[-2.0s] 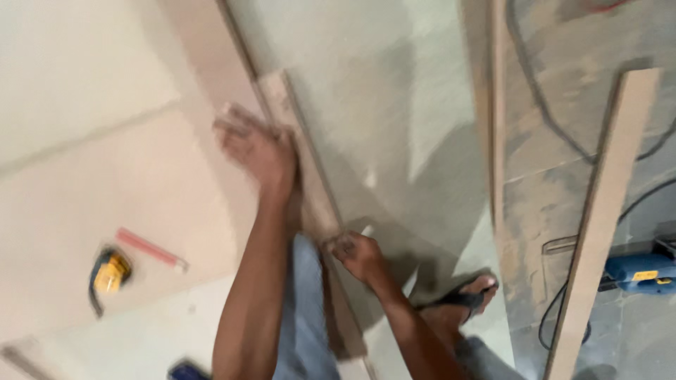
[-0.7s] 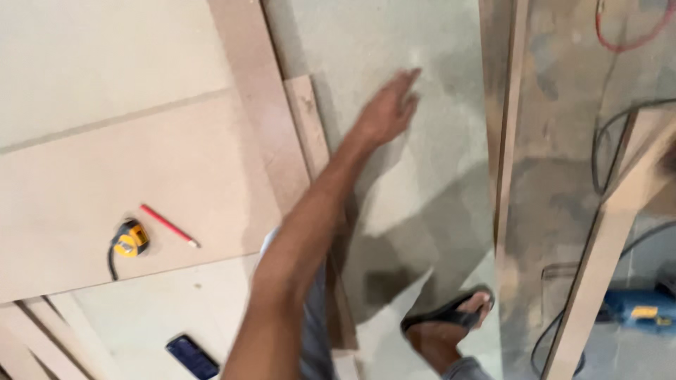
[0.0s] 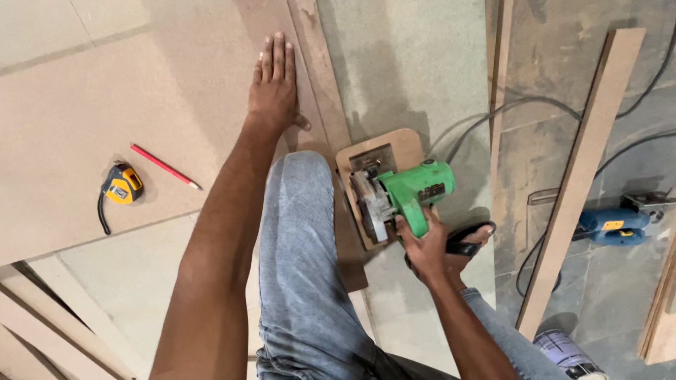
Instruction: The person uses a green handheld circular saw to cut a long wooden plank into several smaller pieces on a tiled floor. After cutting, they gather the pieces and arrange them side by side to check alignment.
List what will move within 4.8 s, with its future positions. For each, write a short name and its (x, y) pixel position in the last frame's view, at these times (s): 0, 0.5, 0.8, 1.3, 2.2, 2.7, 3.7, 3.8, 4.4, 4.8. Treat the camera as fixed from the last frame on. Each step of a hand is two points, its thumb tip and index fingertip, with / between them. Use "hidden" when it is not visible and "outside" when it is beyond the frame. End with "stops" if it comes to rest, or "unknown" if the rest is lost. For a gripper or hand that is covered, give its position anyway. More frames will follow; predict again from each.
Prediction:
green circular saw: (401, 190) (385, 172) (383, 162) (372, 126) (347, 6) outside outside outside outside outside
narrow MDF strip: hidden hidden hidden hidden hidden (330, 56) (330, 56) (330, 56) (330, 56) (337, 40)
left hand: (307, 130)/(286, 42) (305, 122)/(283, 33) (305, 120)/(282, 32) (305, 116)/(285, 27) (306, 105)/(292, 17) (306, 105)/(294, 16) (300, 95)/(286, 12) (301, 90)/(287, 8) (305, 100)/(290, 6) (313, 95)/outside
right hand: (398, 215)/(403, 209) (383, 208)/(389, 207) (381, 198)/(387, 201) (374, 167)/(379, 169) (358, 61)/(368, 72) outside/(360, 7) outside outside (497, 3)/outside (355, 83)/(352, 62)

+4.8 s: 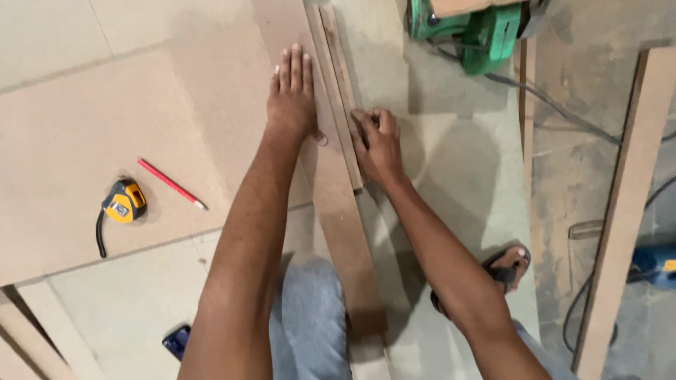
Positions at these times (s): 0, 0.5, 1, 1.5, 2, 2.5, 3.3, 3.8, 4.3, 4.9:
long MDF guide plank: (327, 164) (327, 164) (327, 164) (327, 164) (311, 190) (309, 172) (318, 179) (324, 188) (320, 190) (320, 197)
narrow MDF strip: (343, 93) (400, 136) (404, 186) stops
left hand: (321, 145)/(304, 54) (315, 143)/(298, 90) (299, 202)/(268, 143) (300, 196)/(269, 145) (275, 111)/(249, 76) (276, 122)/(260, 83) (275, 119)/(257, 81) (278, 120)/(259, 83) (275, 123)/(258, 87) (276, 128)/(259, 90)
right hand: (363, 131)/(359, 112) (405, 180)/(410, 166) (350, 123)/(355, 135) (355, 127)/(363, 131) (340, 228)/(348, 220) (347, 231)/(352, 214) (349, 230)/(351, 214) (352, 228)/(355, 212) (349, 228)/(351, 214) (350, 233)/(352, 219)

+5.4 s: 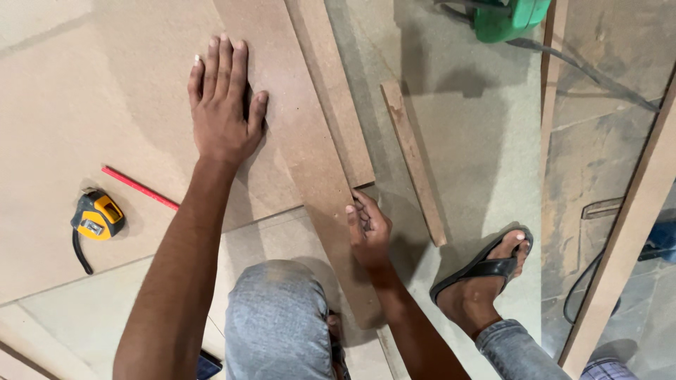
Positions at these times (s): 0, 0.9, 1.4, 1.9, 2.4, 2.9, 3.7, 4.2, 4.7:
green circular saw: (507, 17) (507, 17) (507, 17) outside (440, 159) (400, 219) (401, 200) (386, 165) (378, 104)
long MDF guide plank: (317, 164) (302, 141) (270, 121) stops
left hand: (262, 90)/(239, 43) (260, 102)/(237, 55) (274, 49)/(245, 2) (276, 40)/outside (296, 99)/(262, 16) (298, 123)/(262, 17) (309, 127)/(274, 27) (306, 125)/(276, 27) (307, 123)/(280, 22)
right hand: (350, 208)/(352, 192) (353, 210)/(355, 197) (489, 65)/(461, 55) outside (447, 169)/(445, 158) (401, 238)/(406, 229) (395, 220)/(399, 223) (381, 185)/(387, 191) (369, 126)/(380, 138)

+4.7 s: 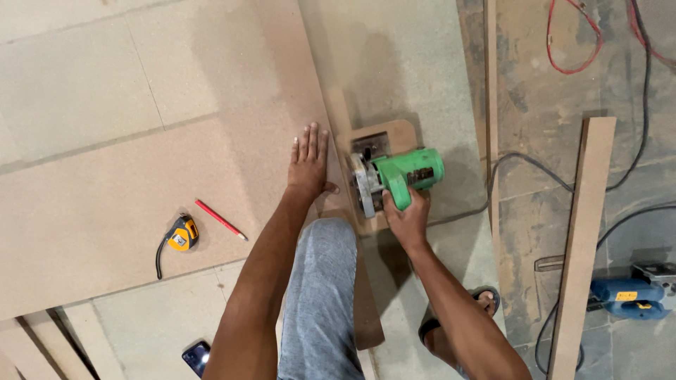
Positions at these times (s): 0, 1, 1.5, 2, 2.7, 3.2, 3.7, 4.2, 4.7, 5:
green circular saw: (394, 175) (377, 92) (368, 37) (420, 58) (437, 70) stops
narrow MDF strip: hidden (360, 160) (360, 160) (360, 160) (360, 160) hidden hidden hidden (335, 189) (366, 184)
left hand: (336, 194)/(323, 130) (339, 192)/(323, 128) (338, 194)/(323, 130) (338, 193)/(320, 127) (339, 190)/(320, 125) (325, 164)/(310, 129) (302, 212)/(292, 189) (299, 233)/(289, 209) (302, 248)/(291, 226) (302, 247)/(291, 226)
right hand: (385, 191)/(393, 200) (368, 99)/(373, 110) (360, 35)/(359, 40) (472, 58)/(456, 57) (463, 115)/(448, 115) (363, 171)/(363, 157) (381, 127)/(379, 115) (394, 122)/(390, 105) (392, 202)/(407, 184) (393, 193)/(421, 173)

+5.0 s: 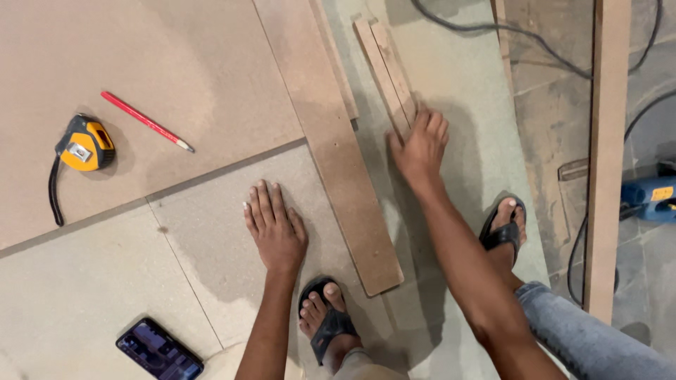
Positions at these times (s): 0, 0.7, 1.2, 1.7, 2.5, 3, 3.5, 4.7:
wide MDF board: (158, 90) (158, 90) (150, 107) (142, 103) stops
long MDF guide plank: (327, 137) (327, 137) (327, 137) (327, 137) (303, 108) (300, 102) (312, 103) (325, 87)
narrow MDF strip: (398, 84) (429, 102) (430, 118) stops
narrow MDF strip: (384, 84) (423, 104) (411, 96) stops
left hand: (290, 211)/(274, 186) (293, 204)/(280, 179) (290, 174)/(265, 131) (295, 163)/(272, 123) (251, 40)/outside (253, 54)/(235, 12) (257, 60)/(238, 19) (258, 65)/(238, 31)
right hand: (390, 137)/(420, 109) (418, 134)/(443, 115) (351, 118)/(352, 124) (361, 106)/(362, 109) (344, 194)/(351, 186) (345, 183)/(346, 176) (348, 193)/(348, 185) (351, 191)/(349, 186)

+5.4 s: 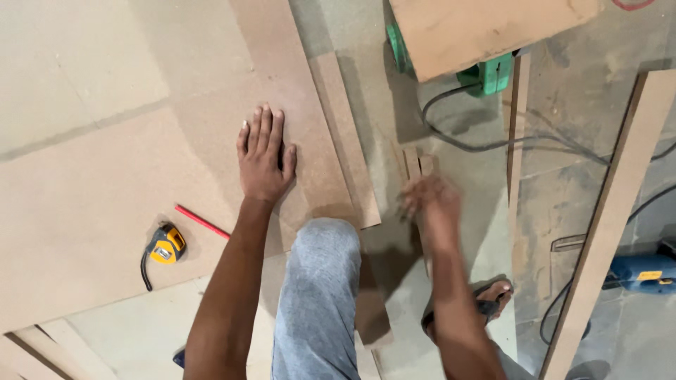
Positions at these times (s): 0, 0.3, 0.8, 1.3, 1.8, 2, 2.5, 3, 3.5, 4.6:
green circular saw: (481, 37) (460, 42) (440, 92) (427, 241) (407, 238) (408, 239) (407, 234) (429, 234) (408, 227) (396, 171)
left hand: (292, 146)/(277, 111) (309, 136)/(297, 100) (313, 129)/(301, 93) stops
right hand: (428, 183)/(418, 182) (493, 57)/(476, 52) (510, 58)/(488, 69) (446, 250)/(442, 245) (408, 273)/(415, 270) (408, 272)/(415, 268) (410, 264)/(415, 259) (430, 267)/(437, 258) (407, 260)/(415, 259) (390, 191)/(397, 192)

